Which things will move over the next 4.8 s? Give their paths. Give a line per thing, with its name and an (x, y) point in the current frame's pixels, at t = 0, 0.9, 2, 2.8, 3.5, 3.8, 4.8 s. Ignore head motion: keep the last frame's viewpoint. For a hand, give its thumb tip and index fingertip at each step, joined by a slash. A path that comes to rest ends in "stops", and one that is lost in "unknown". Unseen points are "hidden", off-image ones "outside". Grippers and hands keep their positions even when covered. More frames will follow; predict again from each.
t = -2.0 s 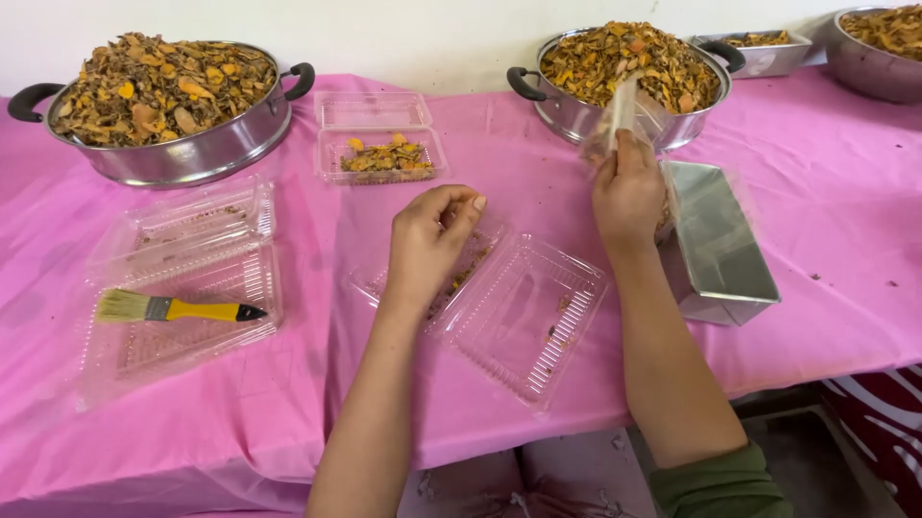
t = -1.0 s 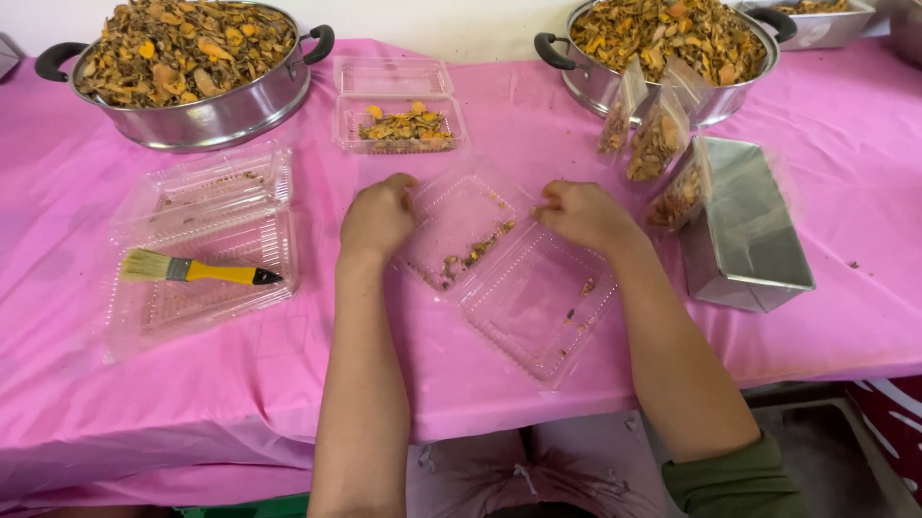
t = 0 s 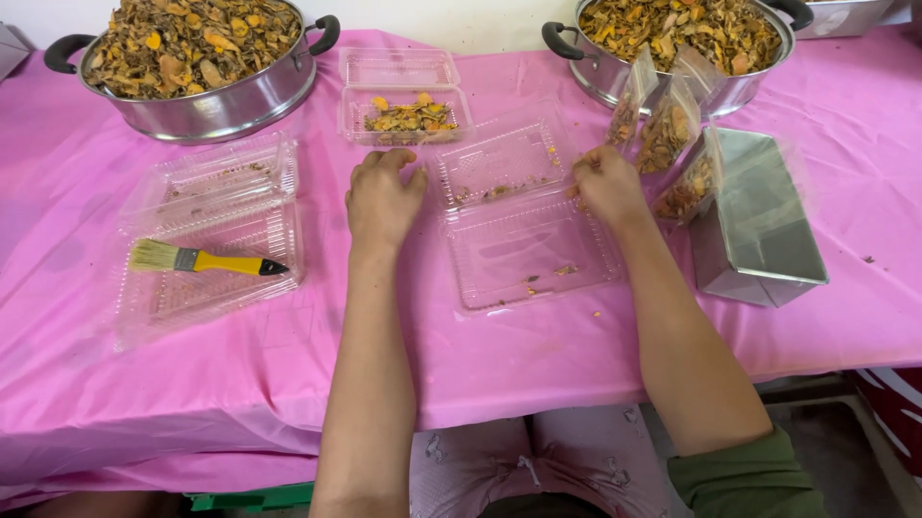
clear clamshell container with crumbs: (516, 216) (515, 210) (358, 160) (215, 227) stops
yellow-handled paintbrush: (209, 262) (209, 262) (31, 243) (52, 328) (463, 120) (487, 146) (569, 189)
small clear clamshell container of dried slices: (403, 99) (403, 99) (403, 99) (405, 101) (537, 230) (568, 273) (521, 250)
left hand: (420, 175)/(412, 163) (437, 170)/(429, 157) (63, 245)/(57, 230) (82, 326)/(80, 284) (479, 126)/(485, 108) (501, 143)/(505, 127) (463, 245)/(469, 232)
right hand: (576, 166)/(575, 170) (573, 162)/(570, 165) (435, 129)/(432, 122) (443, 149)/(445, 122) (615, 298)/(589, 299) (528, 187)/(524, 119) (568, 179)/(560, 168)

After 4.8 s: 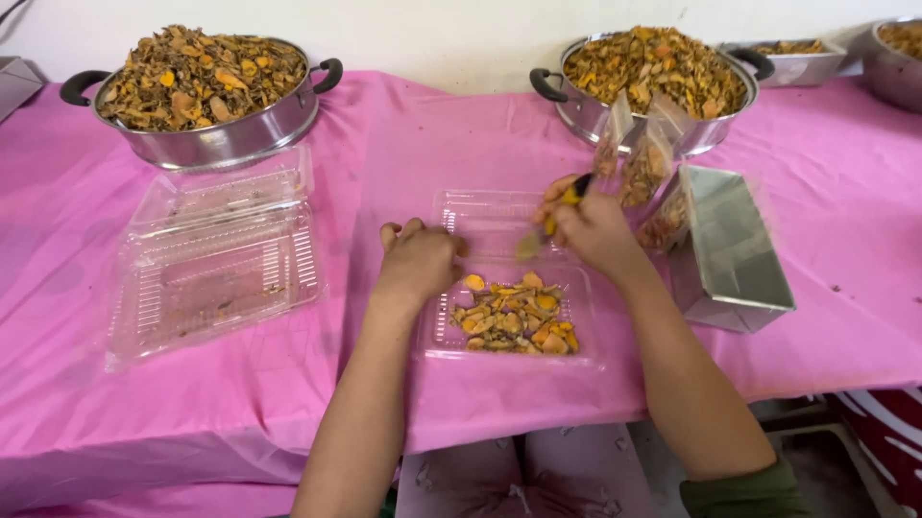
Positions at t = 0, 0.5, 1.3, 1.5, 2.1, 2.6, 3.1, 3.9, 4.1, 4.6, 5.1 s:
yellow-handled paintbrush: (552, 220) (576, 187) (558, 196) (565, 188) (561, 190) (560, 195) (568, 186) (572, 209) (575, 191) (553, 210) (529, 212)
right hand: (551, 211)/(544, 201) (566, 189)/(560, 178) (546, 203)/(545, 192) (558, 187)/(552, 178) (551, 198)/(549, 191) (547, 200)/(546, 194) (558, 187)/(552, 182) (573, 182)/(571, 178) (570, 180)/(569, 174) (551, 191)/(548, 186) (521, 217)/(521, 210)

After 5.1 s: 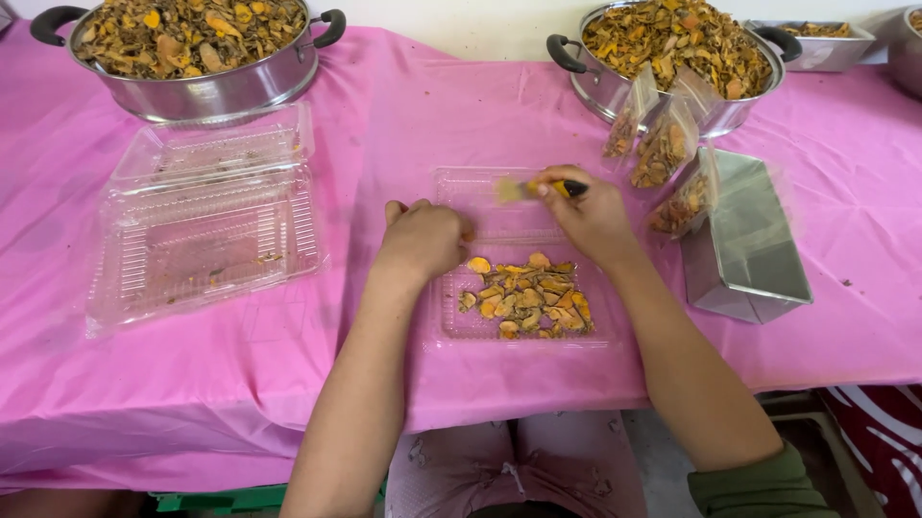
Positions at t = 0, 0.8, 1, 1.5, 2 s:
yellow-handled paintbrush: (542, 189) (571, 179) (553, 181) (579, 169) (536, 237)
small clear clamshell container of dried slices: (519, 256) (520, 254) (520, 253) (519, 245) (512, 233)
left hand: (458, 256)/(465, 246) (459, 255)/(465, 246) (459, 254)/(466, 243) (464, 245)/(468, 227) (460, 228)/(461, 211)
right hand: (534, 194)/(534, 186) (555, 187)/(554, 174) (554, 184)/(546, 175) (561, 175)/(556, 164) (537, 276)/(505, 253)

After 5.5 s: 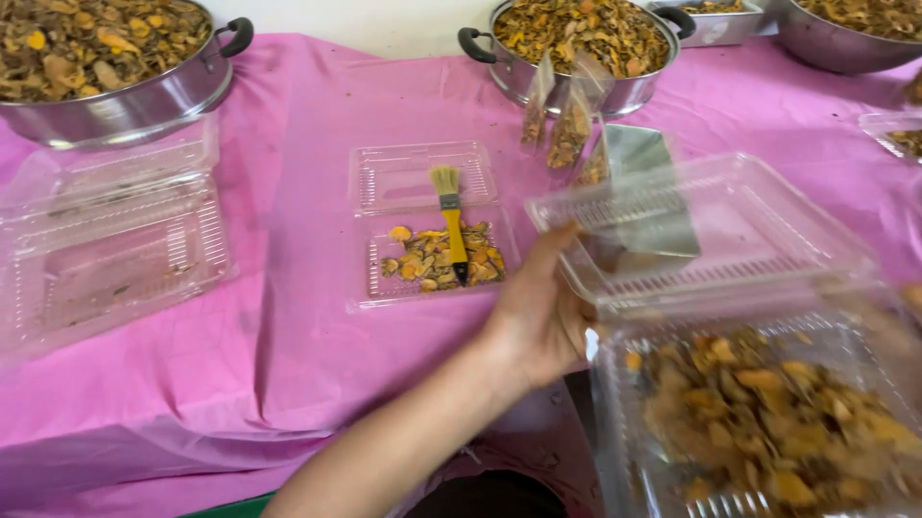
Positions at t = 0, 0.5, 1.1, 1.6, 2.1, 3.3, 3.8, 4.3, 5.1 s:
yellow-handled paintbrush: (452, 223) (452, 223) (452, 223) (452, 223) (452, 223) (469, 159) (481, 134) (482, 121) (497, 172)
small clear clamshell container of dried slices: (429, 223) (429, 223) (429, 223) (429, 223) (429, 223) (452, 239) (445, 252) (453, 250) (453, 250)
clear clamshell container with a pile of dried slices: (742, 345) (541, 168) (370, 64) (399, 102) (392, 95) (412, 69) stops
round orange dried slice: hidden hidden hidden hidden hidden hidden (420, 270) (432, 269) (429, 235)
left hand: (582, 224)/(620, 248) (327, 114)/(360, 119) (233, 187)/(255, 177) (268, 191)/(281, 174) (277, 184)/(299, 177) (398, 237)/(422, 232) (408, 260)/(424, 240) (418, 276)/(431, 267) (416, 212)/(420, 216)
right hand: (815, 281)/(818, 286) (679, 148)/(636, 101) (431, 53)/(442, 29) (440, 74)/(467, 52) (399, 129)/(397, 117) (497, 176)/(492, 172) (495, 173)/(490, 148) (508, 159)/(500, 144) (568, 136)/(531, 151)

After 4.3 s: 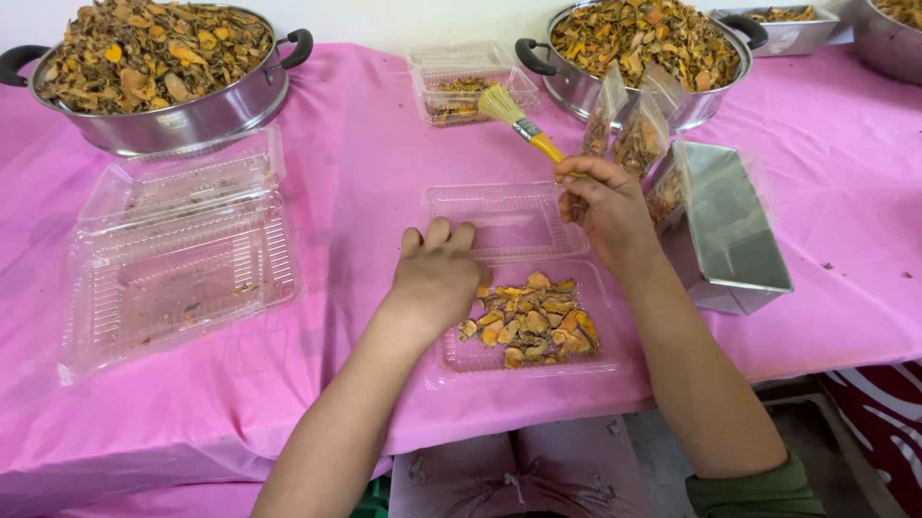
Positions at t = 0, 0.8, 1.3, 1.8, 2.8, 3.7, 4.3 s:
yellow-handled paintbrush: (543, 144) (562, 205) (612, 223) (624, 194) (620, 198) (604, 213) (626, 209)
round orange dried slice: (481, 291) (483, 259) (485, 233) (499, 242) (522, 256) (509, 218) (485, 224)
left hand: (468, 298)/(480, 289) (469, 234)/(473, 238) (483, 228)/(500, 220) (498, 252)/(504, 237) (507, 251)/(501, 264) (504, 212)/(516, 224) (472, 215)/(480, 194)
right hand: (565, 182)/(557, 166) (644, 165)/(598, 178) (654, 156)/(631, 188) (680, 139)/(648, 165) (700, 151)/(671, 174) (696, 154)/(660, 189) (703, 143)/(672, 179)

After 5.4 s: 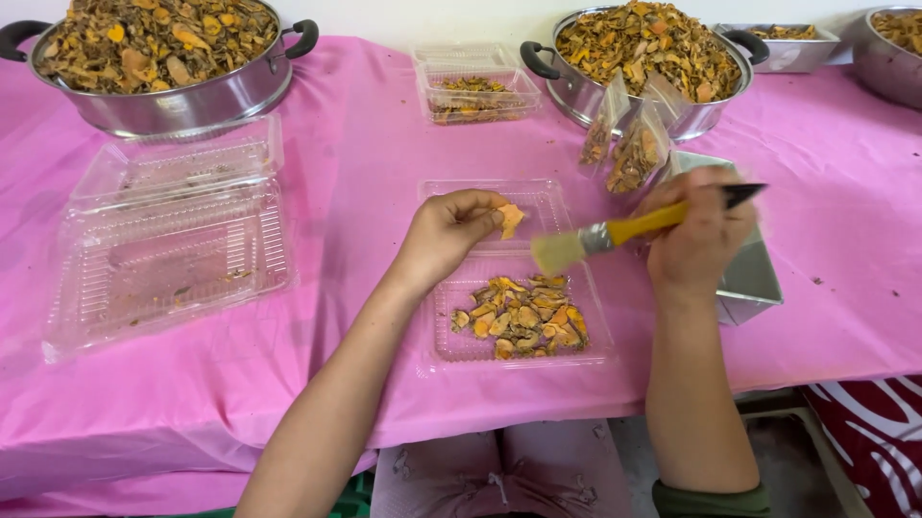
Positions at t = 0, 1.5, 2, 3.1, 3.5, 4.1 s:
yellow-handled paintbrush: (641, 226) (626, 223) (608, 272) (659, 326) (646, 327) (629, 341)
pale orange dried slice: (510, 219) (493, 207) stops
small brown dried slice: hidden hidden (509, 235) (472, 216) stops
orange dried slice: hidden hidden hidden hidden (510, 298) (522, 270)
left hand: (503, 217)/(513, 206) (492, 290)/(486, 287) (514, 242)/(519, 239) (487, 308)/(466, 304) (498, 310)/(501, 300) (513, 268)/(522, 267)
right hand: (701, 168)/(681, 198) (664, 165)/(644, 200) (666, 237)/(652, 263) (737, 309)/(708, 324) (721, 316)/(695, 330) (687, 336)/(669, 341)

